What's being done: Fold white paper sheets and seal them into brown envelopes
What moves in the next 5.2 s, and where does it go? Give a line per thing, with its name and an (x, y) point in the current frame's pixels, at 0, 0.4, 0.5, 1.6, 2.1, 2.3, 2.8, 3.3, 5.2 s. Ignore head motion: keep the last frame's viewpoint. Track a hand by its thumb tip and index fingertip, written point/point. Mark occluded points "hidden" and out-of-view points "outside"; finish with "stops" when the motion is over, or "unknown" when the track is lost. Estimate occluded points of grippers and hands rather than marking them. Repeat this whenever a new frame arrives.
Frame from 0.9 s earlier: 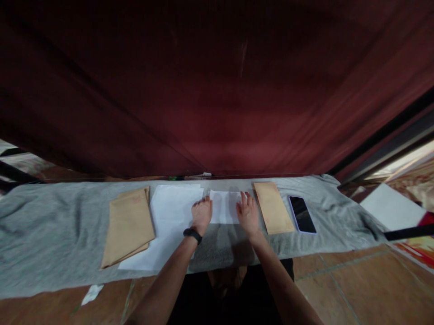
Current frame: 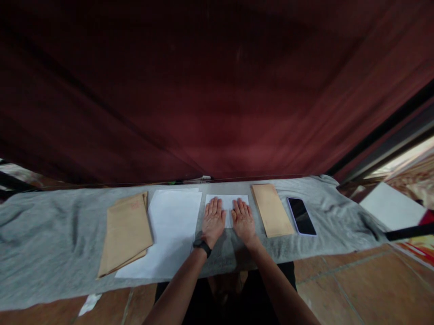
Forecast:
folded white paper sheet: (227, 211) (227, 211) (227, 212) (227, 211) (227, 211) (226, 211) (227, 211) (227, 210) (232, 223)
left hand: (224, 213)/(221, 201) (219, 214)/(221, 202) (221, 214)/(221, 202) (221, 212)/(215, 201) (233, 223)/(230, 210) (238, 217)/(235, 205) (219, 216)/(213, 204) (219, 217)/(215, 203) (231, 239)/(232, 225)
right hand: (234, 212)/(235, 202) (222, 208)/(222, 199) (225, 208)/(225, 198) (235, 224)/(240, 212) (240, 227)/(244, 213) (240, 227)/(243, 213) (236, 220)/(238, 208) (235, 204)/(238, 194) (248, 232)/(246, 230)

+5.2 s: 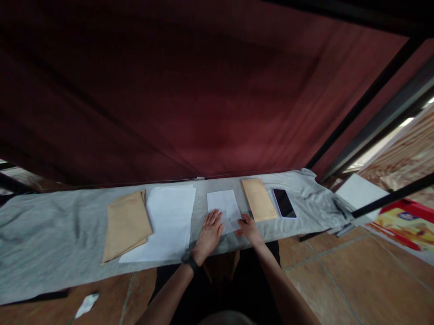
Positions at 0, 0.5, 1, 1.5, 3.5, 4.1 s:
left hand: (223, 225)/(223, 214) (227, 214)/(229, 205) (218, 198)/(217, 190) (232, 204)/(234, 195) (218, 231)/(227, 224) (214, 235)/(223, 231)
right hand: (238, 219)/(236, 218) (230, 223)/(230, 212) (226, 227)/(229, 213) (226, 226)/(229, 214) (246, 227)/(243, 216) (229, 216)/(225, 206)

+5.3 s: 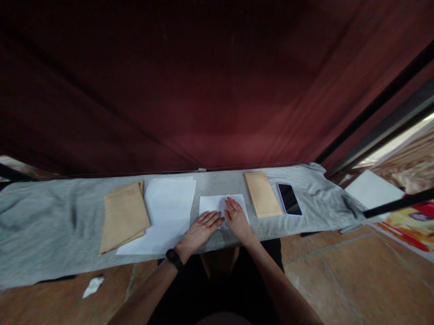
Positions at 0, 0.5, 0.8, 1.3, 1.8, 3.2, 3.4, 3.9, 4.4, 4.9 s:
left hand: (210, 226)/(223, 221) (223, 218)/(224, 205) (226, 211)/(222, 199) (216, 211)/(212, 198) (216, 211)/(213, 198) (216, 219)/(209, 205) stops
right hand: (227, 211)/(225, 201) (226, 214)/(225, 201) (228, 212)/(226, 200) (227, 209)/(230, 197) (226, 208)/(230, 197) (233, 218)/(240, 204) (235, 225)/(241, 211) (231, 233)/(237, 217) (227, 216)/(228, 203) (226, 210)/(230, 198)

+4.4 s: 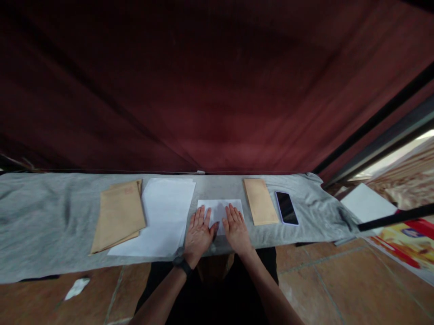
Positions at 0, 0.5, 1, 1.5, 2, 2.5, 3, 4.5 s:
left hand: (216, 225)/(209, 210) (215, 226)/(209, 210) (227, 215)/(224, 203) (216, 217)/(212, 204) (217, 217)/(214, 204) (217, 217)/(214, 204) (218, 218)/(214, 204) (211, 241)/(204, 223)
right hand: (225, 222)/(227, 208) (224, 215)/(228, 203) (228, 217)/(228, 203) (225, 215)/(230, 203) (231, 227)/(239, 213) (217, 240)/(221, 223) (237, 245)/(245, 228) (226, 239)/(228, 223)

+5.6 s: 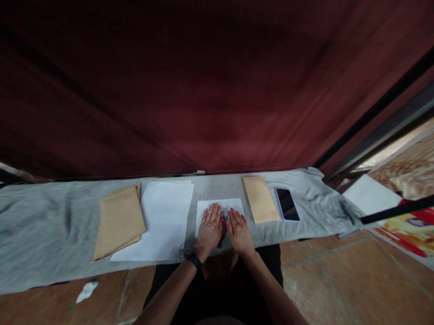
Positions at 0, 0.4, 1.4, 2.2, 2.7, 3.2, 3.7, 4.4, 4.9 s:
left hand: (220, 221)/(220, 208) (218, 223)/(221, 208) (215, 229)/(210, 215) (215, 229)/(211, 214) (222, 224)/(221, 209) (218, 218)/(217, 204) (211, 221)/(207, 208) (225, 243)/(226, 226) (227, 215)/(226, 203)
right hand: (228, 224)/(227, 213) (220, 215)/(218, 206) (232, 226)/(236, 213) (223, 242)/(225, 225) (233, 232)/(233, 217) (225, 215)/(226, 203) (229, 216)/(234, 203) (226, 252)/(223, 235) (226, 250)/(223, 234)

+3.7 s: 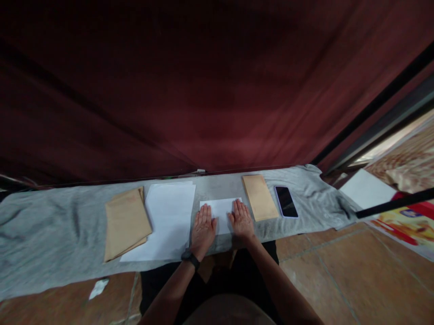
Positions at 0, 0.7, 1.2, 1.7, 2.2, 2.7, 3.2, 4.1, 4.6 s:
left hand: (214, 221)/(209, 208) (228, 241)/(227, 225) (228, 214)/(227, 202) (229, 227)/(229, 212) (228, 254)/(228, 234) (220, 222)/(220, 208) (217, 218)/(211, 204) (215, 218)/(207, 205) (215, 218)/(208, 204)
right hand: (231, 215)/(235, 202) (229, 249)/(225, 234) (229, 247)/(225, 232) (229, 247)/(225, 234) (232, 247)/(227, 234) (225, 221)/(223, 209) (227, 216)/(230, 203) (243, 243)/(250, 225) (226, 244)/(228, 225)

